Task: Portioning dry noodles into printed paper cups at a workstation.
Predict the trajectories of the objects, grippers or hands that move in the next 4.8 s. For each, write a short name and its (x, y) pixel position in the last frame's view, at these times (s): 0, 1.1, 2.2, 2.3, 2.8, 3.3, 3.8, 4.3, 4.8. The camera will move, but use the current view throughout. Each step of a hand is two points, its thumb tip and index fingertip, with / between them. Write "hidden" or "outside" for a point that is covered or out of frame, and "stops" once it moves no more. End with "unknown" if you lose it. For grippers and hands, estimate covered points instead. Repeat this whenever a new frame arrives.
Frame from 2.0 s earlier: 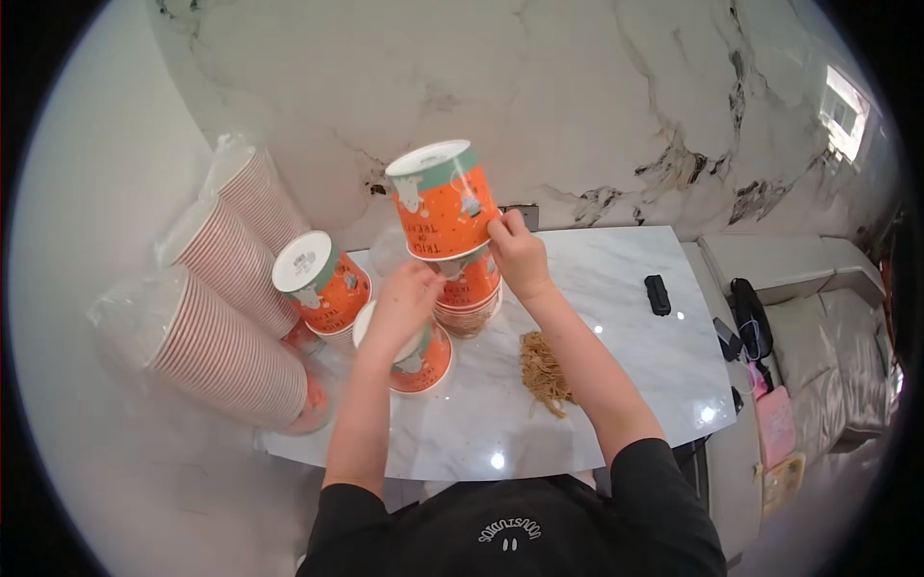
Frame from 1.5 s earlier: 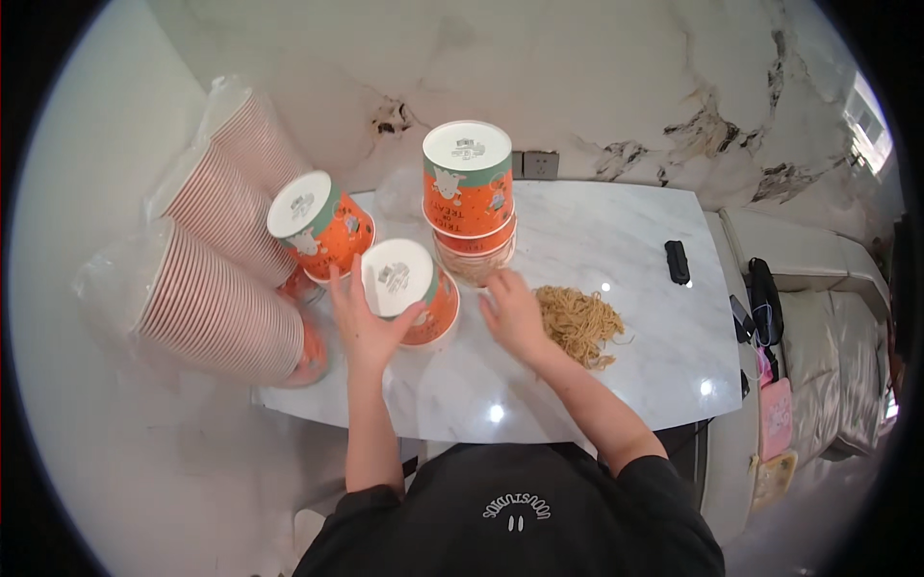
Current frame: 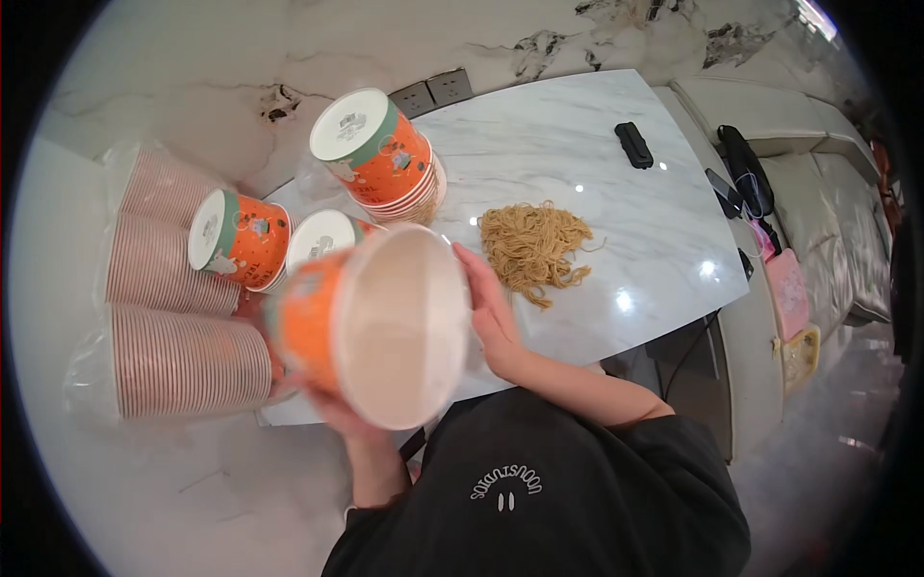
orange printed paper cup: (378, 326) (406, 323) stops
bundle of tan twine: (533, 248) (533, 248) (521, 272) (530, 291) (530, 278) (534, 291) (545, 279) (537, 276) (535, 286)
left hand: (286, 379)/(315, 318) (432, 343)/(421, 311) (532, 294)/(506, 251) (523, 287)/(514, 259) (526, 258)/(514, 236) (525, 258)/(506, 239) (468, 253)/(472, 233) (458, 277)/(429, 240) (453, 253)/(461, 242)
right hand: (467, 303)/(457, 249) (519, 250)/(521, 242) (522, 250)/(521, 254) (530, 261)/(526, 263) (554, 276)/(533, 233) (529, 313)/(511, 256) (541, 264)/(552, 236) (569, 249)/(576, 242) (548, 273)/(553, 246)

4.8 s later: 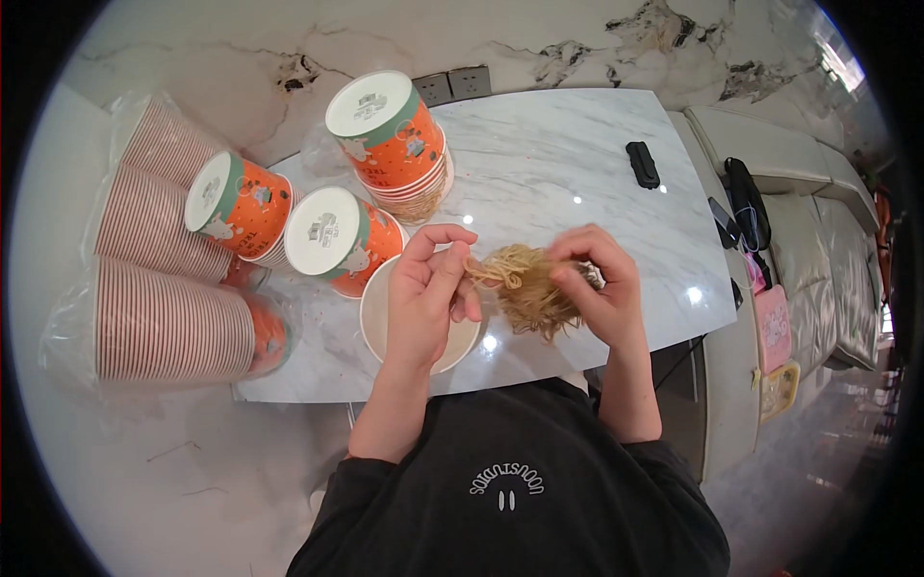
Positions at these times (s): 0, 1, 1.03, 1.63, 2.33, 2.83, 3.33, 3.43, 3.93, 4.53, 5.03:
bundle of tan twine: (534, 288) (507, 301) (508, 299) (504, 300) (510, 305) (515, 298) (513, 303) (518, 304) (522, 313) (531, 330) (539, 308)
single strand of tan twine: hidden hidden hidden hidden hidden hidden hidden hidden (547, 286) (589, 264) (616, 289)
left hand: (460, 246)/(468, 236) (489, 272)/(484, 240) (484, 269)/(481, 239) (481, 268)/(474, 242) (491, 265)/(505, 272) (488, 268)/(501, 275) (492, 274)/(506, 280) (498, 284)/(514, 286) (512, 297)/(522, 298) (520, 302)/(536, 299) (532, 295)/(547, 259)
right hand: (550, 277)/(559, 251) (638, 208)/(626, 204) (617, 212)/(608, 209) (511, 281)/(511, 271) (525, 277)/(531, 272) (591, 248)/(567, 243) (535, 284)/(535, 278) (542, 279)/(544, 278) (555, 283)/(559, 294) (628, 221)/(628, 244) (681, 247)/(667, 277)

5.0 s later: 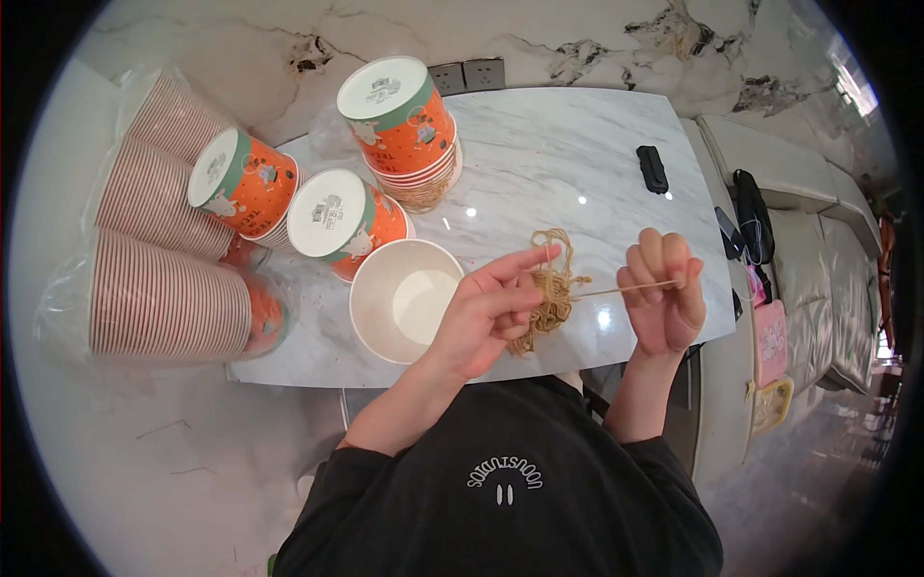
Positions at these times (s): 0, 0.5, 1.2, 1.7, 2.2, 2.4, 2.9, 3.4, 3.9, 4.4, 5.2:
orange printed paper cup: (410, 301) (410, 301) (410, 301) (410, 301) (410, 301) (410, 301) (410, 301) (405, 322) (424, 329) (430, 335) (428, 346)
bundle of tan twine: (541, 304) (544, 311) (500, 276) stops
single strand of tan twine: (621, 290) (638, 229) (578, 284) (511, 340) (492, 368) (488, 363) (480, 382) (454, 335) (449, 346) (451, 341) (463, 331)
left hand: (536, 290)/(553, 256) (610, 226)/(623, 167) (519, 377)/(524, 325) (498, 346)/(504, 335) (484, 370)/(480, 371) (479, 366)/(475, 375) (462, 393)/(460, 380) (431, 364)/(433, 327) (449, 363)/(440, 313) (437, 344)/(443, 313) (438, 342)/(429, 336)
right hand: (689, 253)/(673, 282) (715, 244)/(697, 275) (620, 272)/(595, 266) (521, 350)/(519, 334) (499, 373)/(494, 364) (492, 371)/(485, 358) (491, 381)/(486, 376) (468, 349)/(466, 340) (458, 346)/(455, 334) (463, 342)/(459, 332) (479, 343)/(478, 317)

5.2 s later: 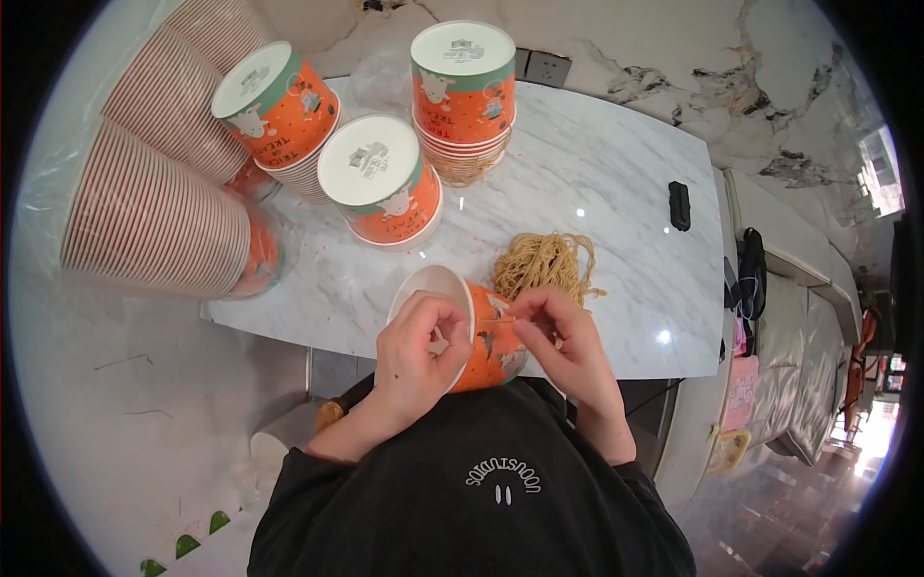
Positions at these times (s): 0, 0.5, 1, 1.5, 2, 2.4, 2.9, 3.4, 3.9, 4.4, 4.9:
orange printed paper cup: (459, 329) (488, 355) (464, 368) (443, 361) (474, 363) (473, 362) (493, 358) stops
single strand of tan twine: (494, 320) (514, 311) (492, 310) (458, 294) (448, 288) (451, 287) (467, 282) (467, 308) stops
left hand: (462, 326)/(456, 317) (502, 340)/(514, 300) (482, 325)/(487, 322) (449, 296)/(455, 299) (441, 297)/(448, 285) (453, 284)/(460, 248) (464, 287)/(460, 265) (461, 316)/(460, 309) (445, 301)/(455, 302) (453, 311)/(459, 306) (455, 315)/(458, 308)
right hand: (509, 336)/(512, 309) (518, 327)/(513, 312) (505, 309)/(499, 300) (479, 297)/(459, 275) (461, 284)/(457, 278) (464, 286)/(463, 278) (478, 285)/(475, 276) (477, 302)/(474, 288) (468, 313)/(471, 304) (475, 309)/(479, 290) (473, 310)/(474, 297)

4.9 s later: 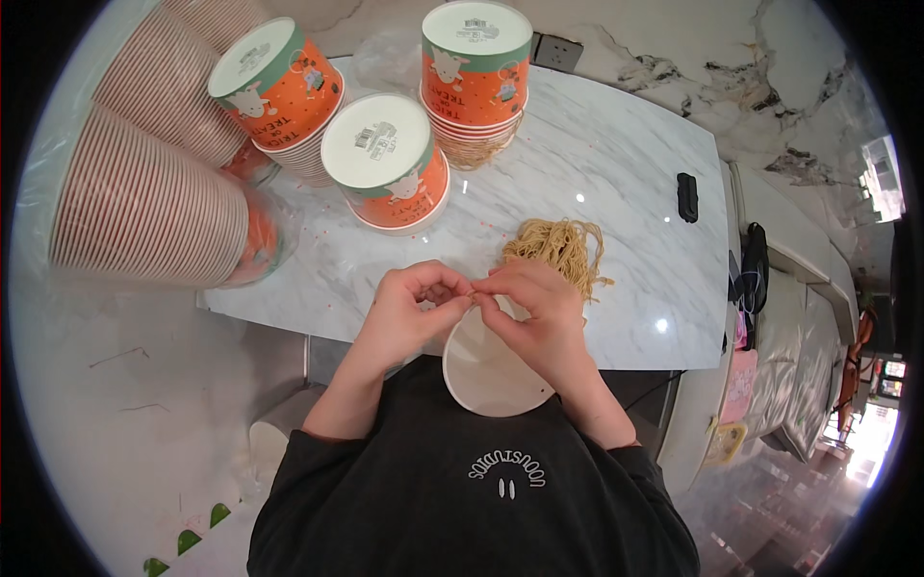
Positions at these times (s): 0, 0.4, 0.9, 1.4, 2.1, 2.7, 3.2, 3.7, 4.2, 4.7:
orange printed paper cup: (500, 355) (501, 360) (499, 358) (500, 356) (497, 356) (498, 356) (500, 352) (498, 347) (500, 338) (462, 269)
single strand of tan twine: (475, 294) (472, 297) (471, 296) (472, 294) (466, 294) (472, 297) (461, 283) (478, 269) (469, 267) (399, 244)
left hand: (465, 304)/(468, 296) (458, 286)/(470, 299) (464, 290)/(467, 295) (451, 283)/(456, 287) (441, 274)/(452, 281) (461, 300)/(456, 299) (445, 274)/(440, 266) (480, 262)/(482, 227) (442, 253)/(441, 212) (378, 242)/(404, 194)
right hand: (485, 300)/(486, 286) (486, 307)/(490, 301) (482, 305)/(487, 296) (488, 305)/(493, 294) (486, 307)/(490, 297) (484, 306)/(487, 293) (483, 295)/(487, 287) (478, 279)/(479, 269) (503, 279)/(503, 272) (487, 250)/(495, 219)

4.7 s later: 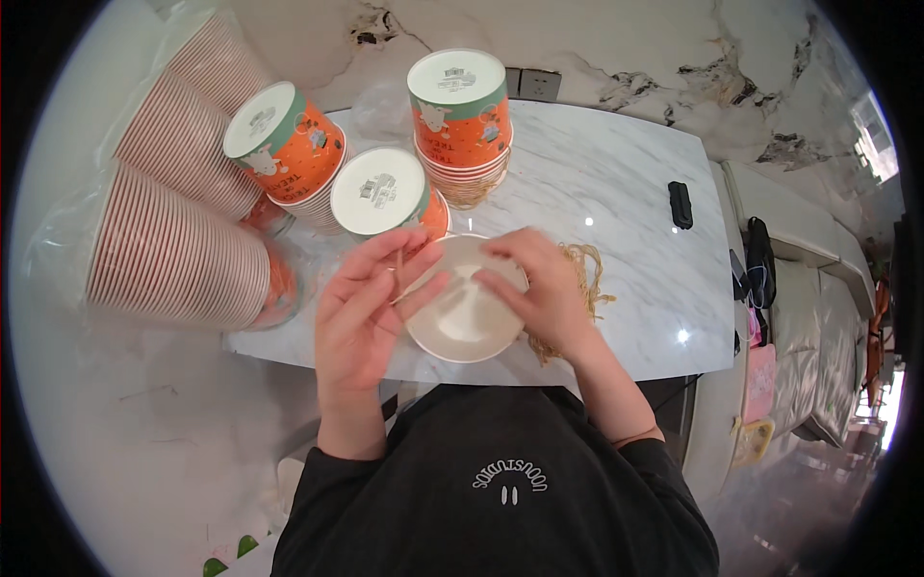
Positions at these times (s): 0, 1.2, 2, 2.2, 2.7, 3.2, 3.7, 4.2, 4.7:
orange printed paper cup: (463, 299) (465, 293) (465, 293) (465, 293) (465, 293) (465, 293) (454, 287) (493, 347) (494, 330)
single strand of tan twine: (403, 280) (508, 305) (514, 294) (509, 305) (511, 306) (511, 304) (621, 320) (480, 281) (493, 355)
left hand: (384, 279)/(404, 237) (509, 384)/(513, 334) (491, 340)/(489, 337) (486, 333)/(481, 331) (494, 341)/(486, 341) (496, 349)/(493, 347) (423, 351)/(433, 342) (482, 356)/(484, 325) (467, 366)/(482, 304)
right hand: (485, 280)/(490, 251) (541, 369)/(518, 371) (488, 367)/(509, 315) (494, 359)/(504, 336) (500, 350)/(509, 342) (502, 359)/(503, 346) (673, 328)/(674, 328) (521, 378)/(524, 365) (503, 357)/(509, 347)

